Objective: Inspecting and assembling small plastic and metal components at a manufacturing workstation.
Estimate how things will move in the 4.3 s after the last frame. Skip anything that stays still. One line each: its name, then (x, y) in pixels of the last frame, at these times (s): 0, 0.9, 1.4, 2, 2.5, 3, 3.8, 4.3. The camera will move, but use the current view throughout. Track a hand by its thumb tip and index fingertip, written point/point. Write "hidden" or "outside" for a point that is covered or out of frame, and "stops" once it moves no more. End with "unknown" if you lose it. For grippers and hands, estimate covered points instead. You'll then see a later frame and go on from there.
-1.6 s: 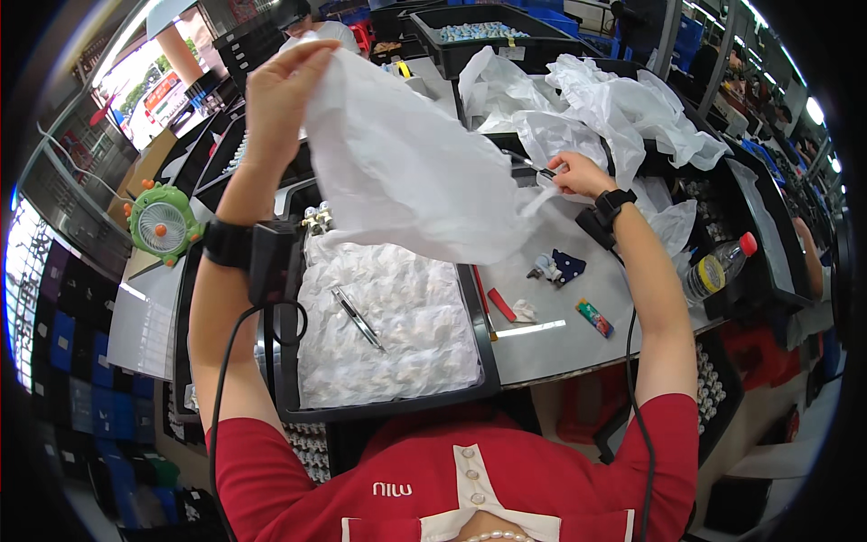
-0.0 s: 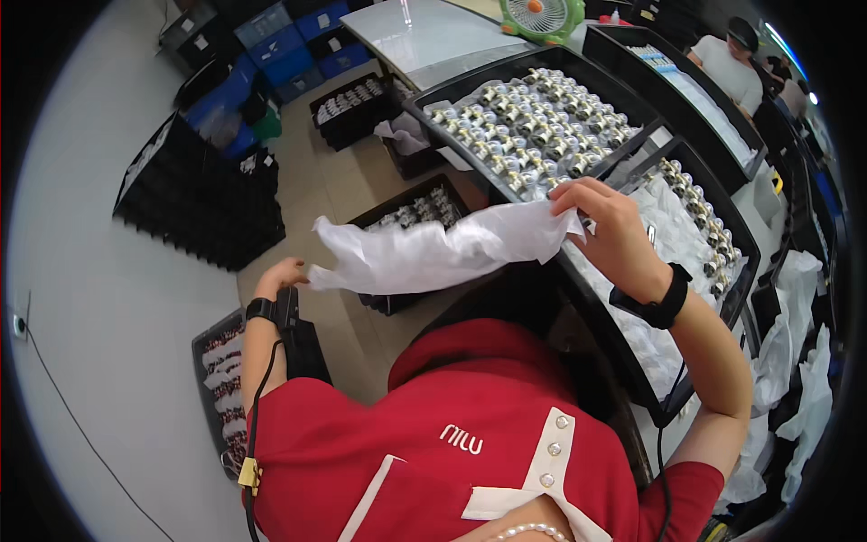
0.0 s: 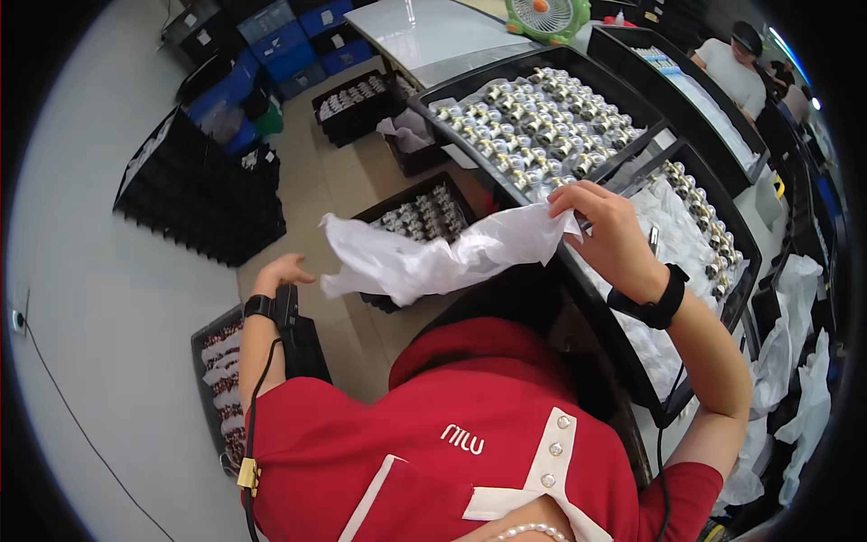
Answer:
white tissue paper sheet: (440, 253) (415, 188) (381, 198) (502, 135) (548, 190) (596, 221) stops
small blue-haired figurine: (715, 271) (715, 271) (715, 271) (715, 271) (715, 271) (707, 269) (684, 180) (682, 184)
left hand: (313, 274)/(306, 247) (341, 84)/(345, 77) (396, 16)/(394, 14) (527, 2)/outside (546, 37)/(545, 33) (652, 127)/(667, 119) (678, 189)/(682, 168) (675, 202)/(680, 173)
right hand: (571, 225)/(559, 209) (545, 170)/(550, 160) (472, 163)/(460, 150) (545, 184)/(530, 160) (667, 253)/(662, 246) (703, 283)/(714, 268) (674, 206)/(696, 166) (673, 210)/(697, 168)

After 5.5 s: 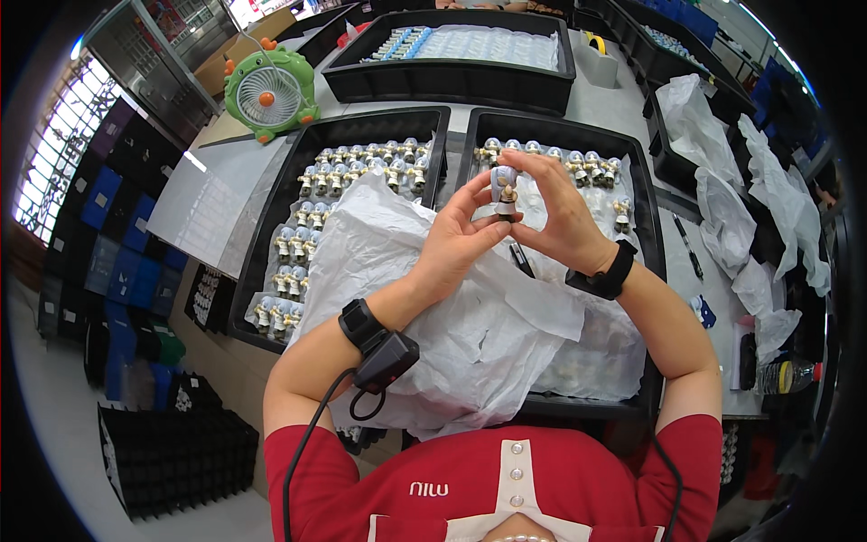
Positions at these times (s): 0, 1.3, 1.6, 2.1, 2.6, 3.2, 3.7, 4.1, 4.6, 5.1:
white tissue paper sheet: (454, 325) (454, 325) (454, 325) (454, 325) (391, 318) (360, 272) (378, 252) (380, 263) stops
small blue-haired figurine: (504, 192) (498, 219) (499, 210) (370, 147) (325, 223) (293, 138) hidden hidden hidden hidden
left hand: (508, 227)/(496, 170) (480, 190)/(521, 196) (473, 183)/(518, 186) (393, 134)/(394, 136) (343, 192)/(345, 202) (304, 140)/(291, 125) (321, 156)/(319, 147) (338, 139)/(337, 124) (341, 144)/(337, 133) (335, 146)/(337, 141)
right hand: (518, 217)/(510, 152) (497, 265)/(507, 156) (500, 256)/(508, 152) (507, 278)/(489, 219) (502, 253)/(488, 227) (437, 149)/(429, 134) (423, 124)/(421, 123) (402, 144)/(405, 138) (402, 161)/(412, 149) (409, 161)/(414, 146)

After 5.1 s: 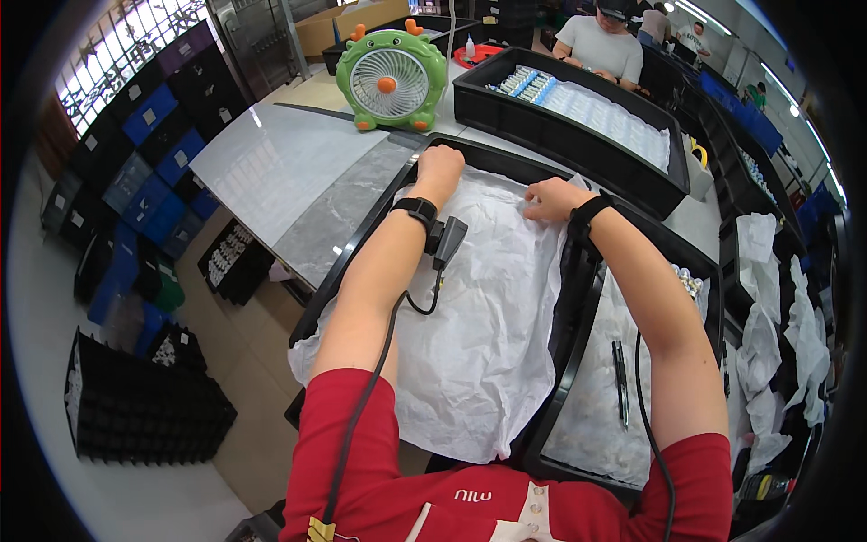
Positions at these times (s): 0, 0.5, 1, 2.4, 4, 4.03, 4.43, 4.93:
white tissue paper sheet: (461, 309) (474, 293) stops
small blue-haired figurine: hidden (452, 158) (472, 180) stops
small blue-haired figurine: hidden hidden hidden hidden (595, 229) (596, 227) (598, 232) (628, 294)
left hand: (447, 167)/(449, 162) (445, 154)/(446, 141) (458, 169)/(462, 158) (444, 164)/(435, 155) (642, 356)/(648, 335) (644, 361)/(648, 341) (637, 332)/(640, 321) (629, 298)/(627, 266)
right hand: (527, 216)/(530, 201) (535, 215)/(536, 198) (537, 214)/(536, 197) (543, 219)/(541, 204) (605, 251)/(604, 214) (605, 250)/(602, 212) (607, 256)/(603, 216) (626, 332)/(648, 269)

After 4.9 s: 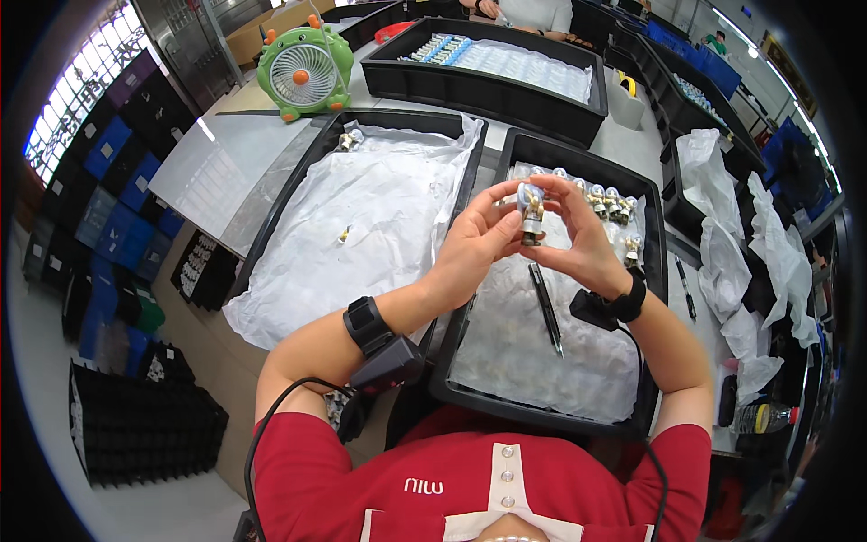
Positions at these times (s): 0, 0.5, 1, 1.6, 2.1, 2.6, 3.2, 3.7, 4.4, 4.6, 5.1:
small blue-haired figurine: (531, 214) (535, 227) (532, 224) (531, 222) (530, 222) (527, 228) (531, 239) (539, 231) (366, 115) (375, 128) (374, 137)
left hand: (517, 212)/(519, 185) (526, 233)/(521, 196) (531, 242)/(519, 197) (535, 246)/(522, 199) (540, 252)/(527, 197) (535, 247)/(520, 203) (522, 217)/(544, 217) (514, 200)/(552, 211) (381, 123)/(369, 116) (377, 134)/(366, 126) (373, 143)/(369, 134)
right hand: (527, 249)/(535, 180) (528, 262)/(536, 196) (525, 262)/(534, 196) (523, 263)/(535, 194) (525, 263)/(536, 194) (521, 269)/(535, 197) (522, 273)/(542, 199) (521, 279)/(546, 192) (559, 220)/(571, 170) (573, 204)/(582, 169) (557, 204)/(559, 180)

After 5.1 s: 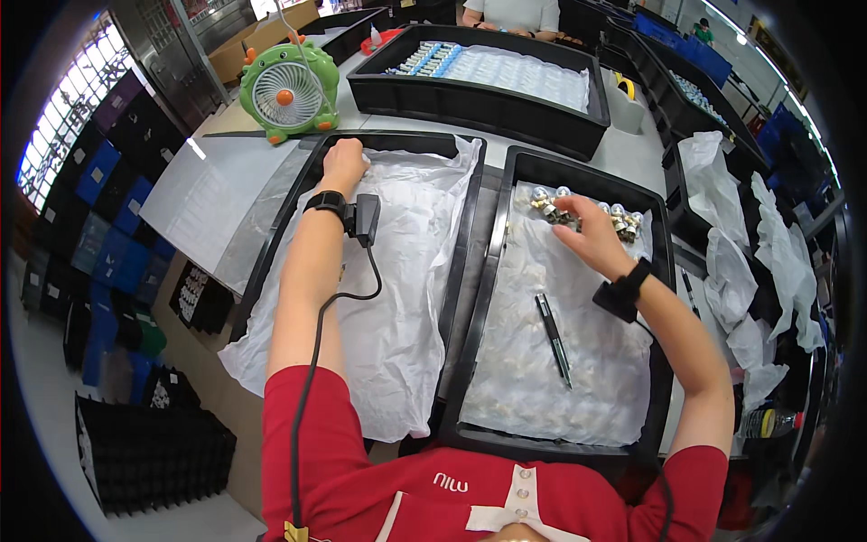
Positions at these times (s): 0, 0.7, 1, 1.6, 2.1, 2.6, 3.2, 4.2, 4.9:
small blue-haired figurine: (540, 201) (555, 220) (563, 251) (548, 271) (538, 279) (544, 280) (549, 280) (558, 283) (382, 132)
left hand: (363, 166)/(359, 156) (541, 198)/(538, 180) (553, 228)/(564, 213) (526, 242)/(540, 235) (551, 279)/(535, 234) (534, 264)/(544, 244) (527, 257)/(558, 245) (529, 262)/(553, 238) (385, 139)/(381, 126)
right hand: (560, 225)/(561, 200) (551, 226)/(552, 189) (558, 270)/(562, 214) (541, 315)/(546, 230) (535, 317)/(543, 243) (546, 310)/(568, 240) (544, 323)/(579, 234) (549, 316)/(571, 308) (586, 243)/(582, 231)

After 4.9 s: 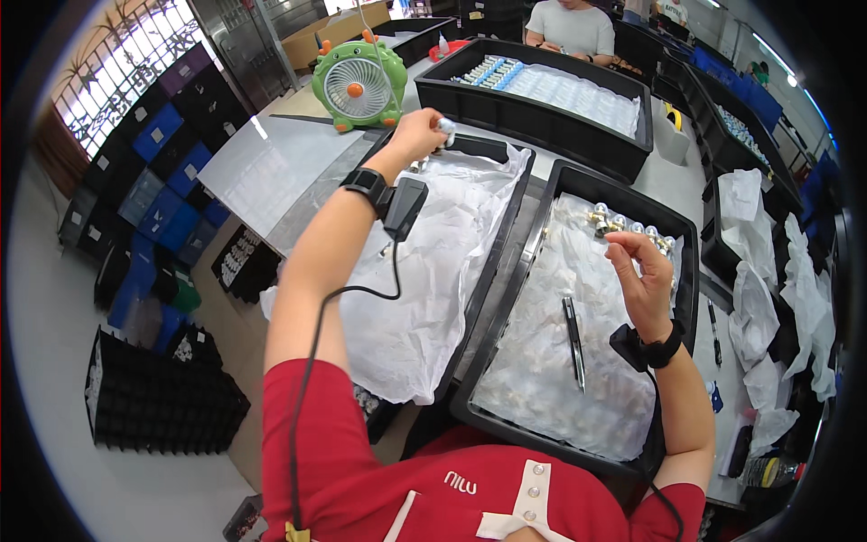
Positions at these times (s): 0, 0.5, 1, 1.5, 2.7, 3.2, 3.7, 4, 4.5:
small blue-haired figurine: (446, 130) (441, 157) (443, 161) stops
small blue-haired figurine: (599, 217) (599, 217) (602, 201) (616, 236) (584, 259) (581, 261) (586, 265) (585, 280) (588, 275)
left hand: (448, 137)/(446, 126) (434, 161)/(433, 152) (508, 149)/(506, 128) (607, 230)/(613, 203) (575, 253)/(579, 240) (573, 259)/(579, 238) (571, 242)/(583, 238) (571, 241)/(599, 251) (569, 236)/(604, 247)
right hand: (615, 249)/(613, 238) (623, 227)/(622, 216) (608, 229)/(601, 189) (590, 269)/(626, 202) (578, 288)/(591, 230) (575, 286)/(588, 230) (574, 288)/(595, 231) (560, 310)/(603, 232) (560, 316)/(602, 229)

